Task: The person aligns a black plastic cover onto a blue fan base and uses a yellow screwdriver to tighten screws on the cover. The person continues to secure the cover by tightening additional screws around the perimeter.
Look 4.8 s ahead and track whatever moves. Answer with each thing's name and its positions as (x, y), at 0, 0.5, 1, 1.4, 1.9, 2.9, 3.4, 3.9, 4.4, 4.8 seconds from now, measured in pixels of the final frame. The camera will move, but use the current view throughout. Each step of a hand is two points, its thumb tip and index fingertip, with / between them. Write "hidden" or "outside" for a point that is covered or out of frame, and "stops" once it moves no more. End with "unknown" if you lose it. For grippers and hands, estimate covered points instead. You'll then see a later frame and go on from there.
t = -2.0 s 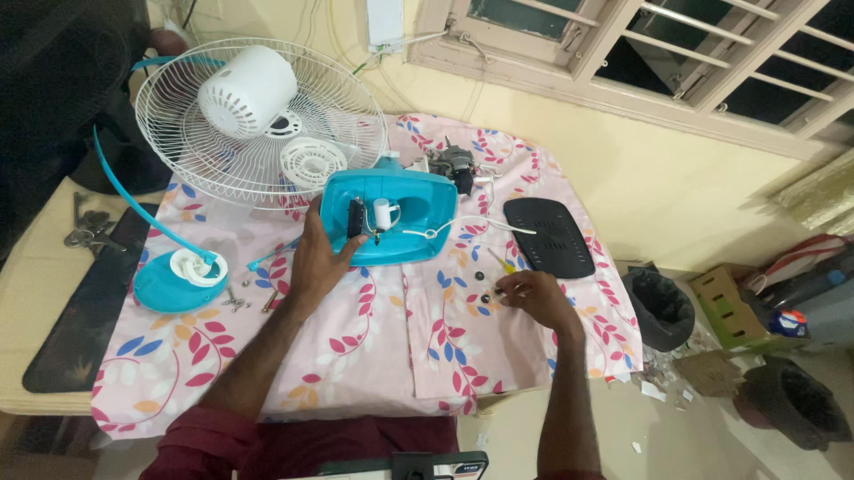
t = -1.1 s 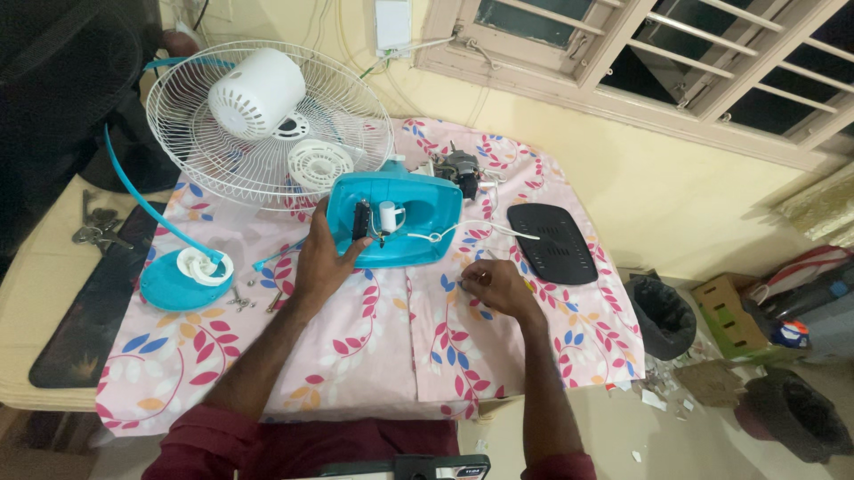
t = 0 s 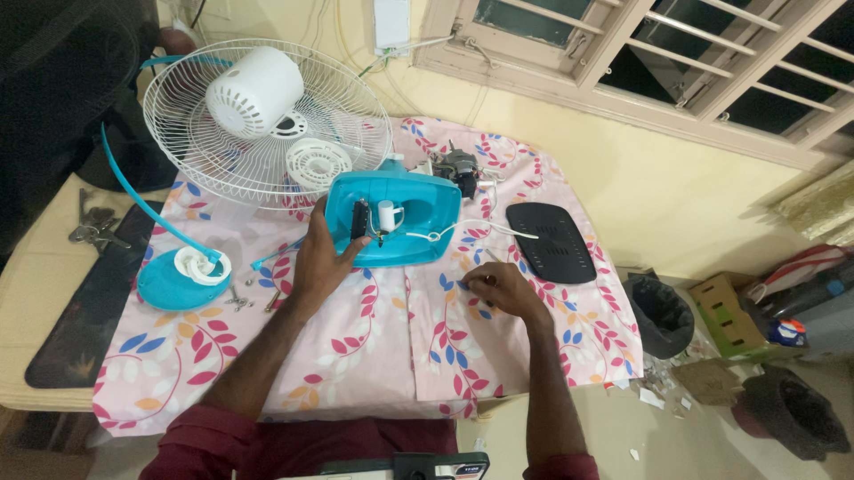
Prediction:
black plastic base cover: (551, 243) (551, 243) (551, 243) (551, 243) (551, 243) (551, 243) (551, 243) (548, 236) (545, 184) (499, 163)
black rubber foot with screw: (488, 303) (488, 303) (491, 302) (492, 306) (469, 287) stops
right hand: (473, 283)/(468, 282) (477, 282)/(471, 275) (496, 303)/(492, 301) (494, 311)/(495, 304) (476, 292)/(469, 282) (491, 270)/(490, 265) (530, 267)/(536, 259) (532, 262)/(535, 250) (563, 228)/(566, 223) (568, 200)/(557, 197)

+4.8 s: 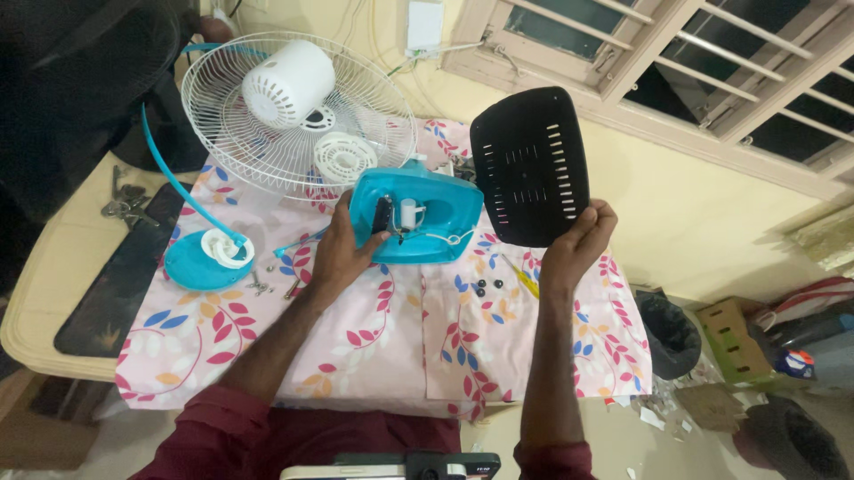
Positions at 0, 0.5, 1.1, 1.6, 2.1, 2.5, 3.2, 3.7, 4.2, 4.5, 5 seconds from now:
black plastic base cover: (530, 167) (462, 209) (419, 224) (411, 234) (406, 228) (405, 224) (407, 222) (410, 223) stops
blue fan base: (415, 215) (377, 209) (360, 193) (407, 179) (404, 176) (406, 173) (407, 172) stops
left hand: (388, 235)/(349, 188) (378, 225)/(350, 189) (368, 225)/(354, 217) (367, 225)/(353, 213) (365, 221)/(339, 202) (384, 239)/(340, 194) stops
right hand: (593, 208)/(582, 204) (548, 200)/(534, 199) (489, 191)/(477, 194) (468, 195)/(471, 188) (470, 194)/(473, 189) (468, 189)/(473, 187) (457, 223)/(476, 212) (449, 235)/(484, 211) (451, 235)/(479, 219) stops

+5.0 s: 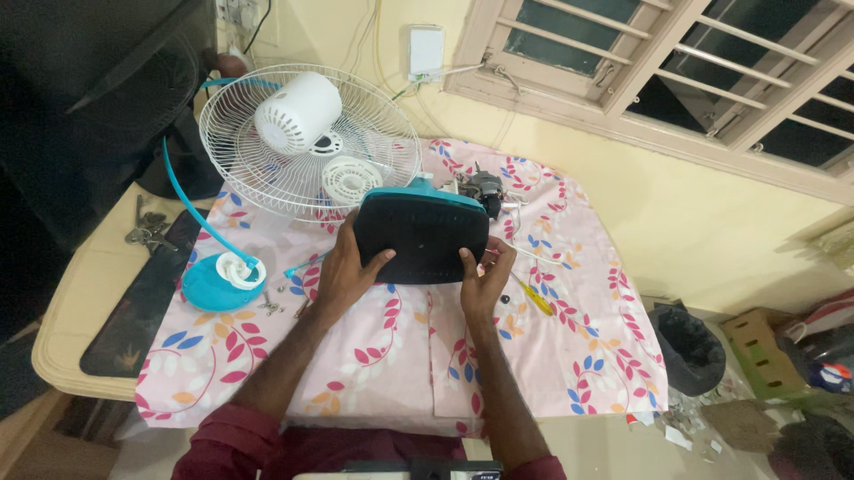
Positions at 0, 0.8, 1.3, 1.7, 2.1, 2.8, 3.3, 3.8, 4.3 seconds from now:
black plastic base cover: (422, 239) (437, 229) (436, 232) (430, 236) (427, 236) stops
blue fan base: (422, 191) (367, 223) (368, 223) (412, 188) (416, 187) stops
right hand: (463, 250)/(486, 241) (490, 248)/(500, 238) (489, 244)/(502, 235) (486, 243)/(496, 234) (482, 242)/(492, 238) (479, 240)/(488, 237) (477, 242)/(487, 238) (476, 241)/(487, 236) (478, 238)/(489, 220)

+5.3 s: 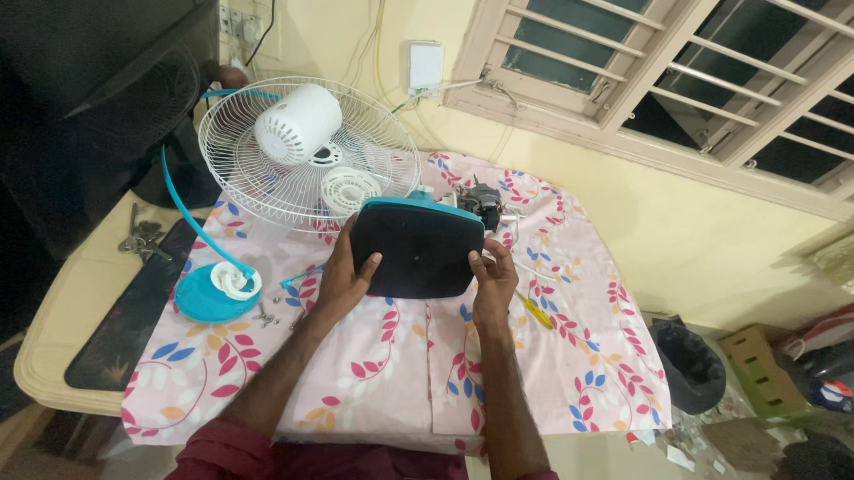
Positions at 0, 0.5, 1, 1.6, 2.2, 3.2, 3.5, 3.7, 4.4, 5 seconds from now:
left hand: (378, 253)/(350, 214) (381, 251)/(353, 214) (378, 249)/(351, 219) (380, 253)/(347, 216) (384, 256)/(352, 220) (376, 253)/(363, 230) stops
right hand: (470, 256)/(481, 241) (474, 256)/(486, 233) (466, 271)/(481, 237) (460, 271)/(477, 236) (454, 268)/(470, 237) (483, 260)/(498, 232) (476, 249)/(478, 228) (477, 247)/(476, 230) (446, 269)/(477, 226) (443, 268)/(475, 228)

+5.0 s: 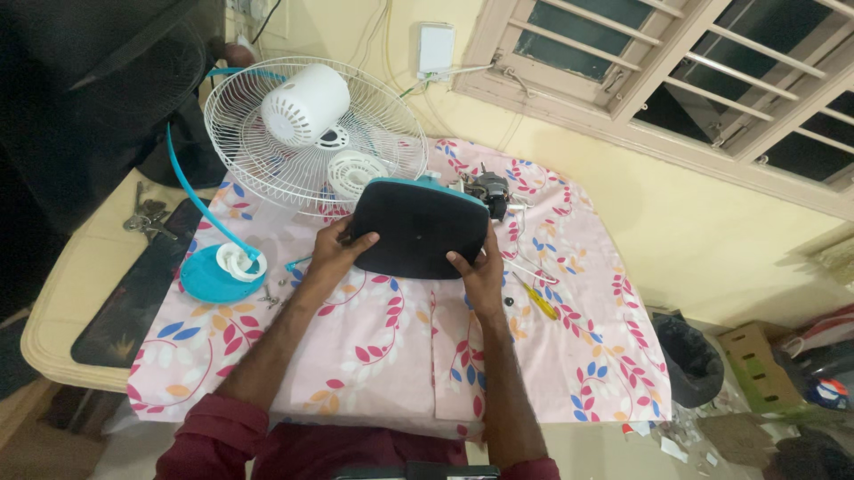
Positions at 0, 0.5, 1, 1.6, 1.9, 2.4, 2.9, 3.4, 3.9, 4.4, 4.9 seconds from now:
black rubber foot with screw: hidden hidden hidden hidden (491, 300) (489, 300) (472, 259) (392, 201) (387, 199) hidden hidden
right hand: (449, 257)/(482, 216) (456, 252)/(494, 214) (456, 248)/(493, 216) (471, 253)/(492, 229) (519, 277)/(518, 268) (494, 298)/(494, 294) (474, 266)/(474, 256) (395, 205)/(394, 194) (391, 201)/(390, 192) (389, 195)/(400, 158) (384, 199)/(383, 174)

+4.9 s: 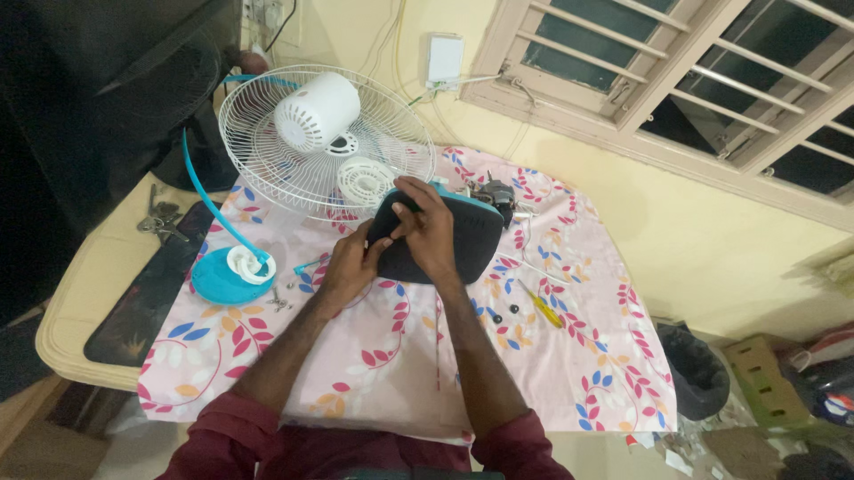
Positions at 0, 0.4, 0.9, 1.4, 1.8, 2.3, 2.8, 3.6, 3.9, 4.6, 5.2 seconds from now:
blue fan base: (448, 195) (448, 194) (449, 194) (448, 193) (438, 191) stops
yellow screwdriver: (543, 307) (543, 307) (543, 307) (543, 307) (543, 307) (540, 302) (485, 245) (406, 235) (403, 236) stops
right hand: (395, 206)/(395, 181) (398, 208)/(396, 185) (396, 202)/(391, 186) (397, 210)/(401, 179) (449, 230)/(451, 213) (544, 315)/(550, 309) (488, 261)/(496, 250) (411, 239)/(421, 227) (410, 238)/(417, 226) (404, 232)/(421, 230) (401, 234)/(423, 226)

